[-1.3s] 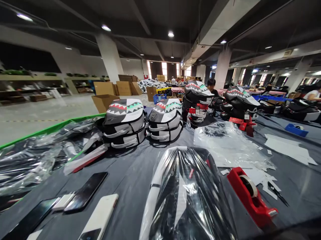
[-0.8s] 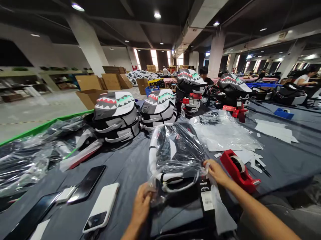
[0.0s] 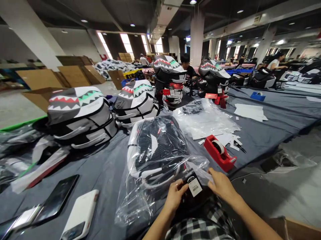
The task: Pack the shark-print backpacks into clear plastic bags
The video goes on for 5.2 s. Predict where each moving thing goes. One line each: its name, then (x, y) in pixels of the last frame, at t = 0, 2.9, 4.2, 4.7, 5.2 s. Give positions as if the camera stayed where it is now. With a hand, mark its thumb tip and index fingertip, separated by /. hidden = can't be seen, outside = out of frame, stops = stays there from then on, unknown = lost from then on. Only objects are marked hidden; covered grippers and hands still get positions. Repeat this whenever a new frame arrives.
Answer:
clear plastic bag: (157, 165) (169, 162) (161, 166) (160, 169) (170, 161)
left hand: (191, 183)/(188, 187) (122, 218)/(124, 209) unknown
right hand: (210, 181)/(205, 175) (216, 175)/(218, 177) (222, 181)/(225, 184) (226, 176)/(225, 175) (204, 172)/(211, 176)

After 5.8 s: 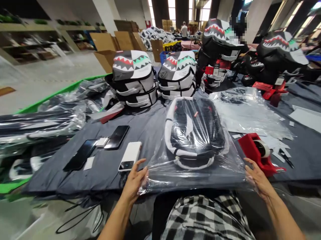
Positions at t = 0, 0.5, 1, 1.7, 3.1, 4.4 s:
clear plastic bag: (196, 143) (193, 143) (195, 139) (194, 139) (193, 137) (193, 135)
piece of clear tape: hidden hidden hidden hidden (275, 163) (200, 151)
left hand: (149, 167)/(148, 162) (149, 174)/(148, 176) (149, 159)/(152, 158) (189, 158)/(187, 160) (193, 151)/(187, 155) (192, 155)/(189, 157)
right hand: (245, 166)/(243, 164) (252, 171)/(253, 176) (245, 153)/(242, 156) (247, 153)/(242, 156) (278, 163)/(277, 170) (206, 162)/(210, 154)

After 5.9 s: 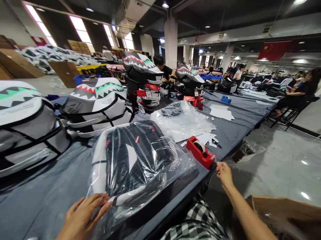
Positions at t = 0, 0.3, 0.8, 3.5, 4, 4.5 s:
black and white shark-print backpack: (96, 100) (96, 100) (96, 100) (89, 100) (106, 128) (137, 181)
piece of clear tape: (216, 162) (148, 195) (120, 188) hidden hidden hidden
right hand: (215, 162)/(217, 169) (144, 207)/(158, 200) (125, 184)/(127, 179) (100, 102)/(102, 105) unknown

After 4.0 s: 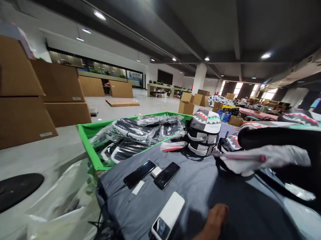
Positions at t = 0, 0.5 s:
black and white shark-print backpack: (259, 179) outside
left hand: (227, 209)/(233, 211) outside/(241, 236)

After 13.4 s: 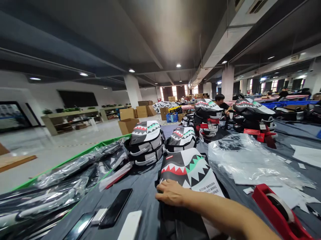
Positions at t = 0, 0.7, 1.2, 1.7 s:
right hand: (160, 199)/(161, 198) (234, 223)/(230, 225) (225, 178)/(223, 179) (234, 234)/(227, 223)

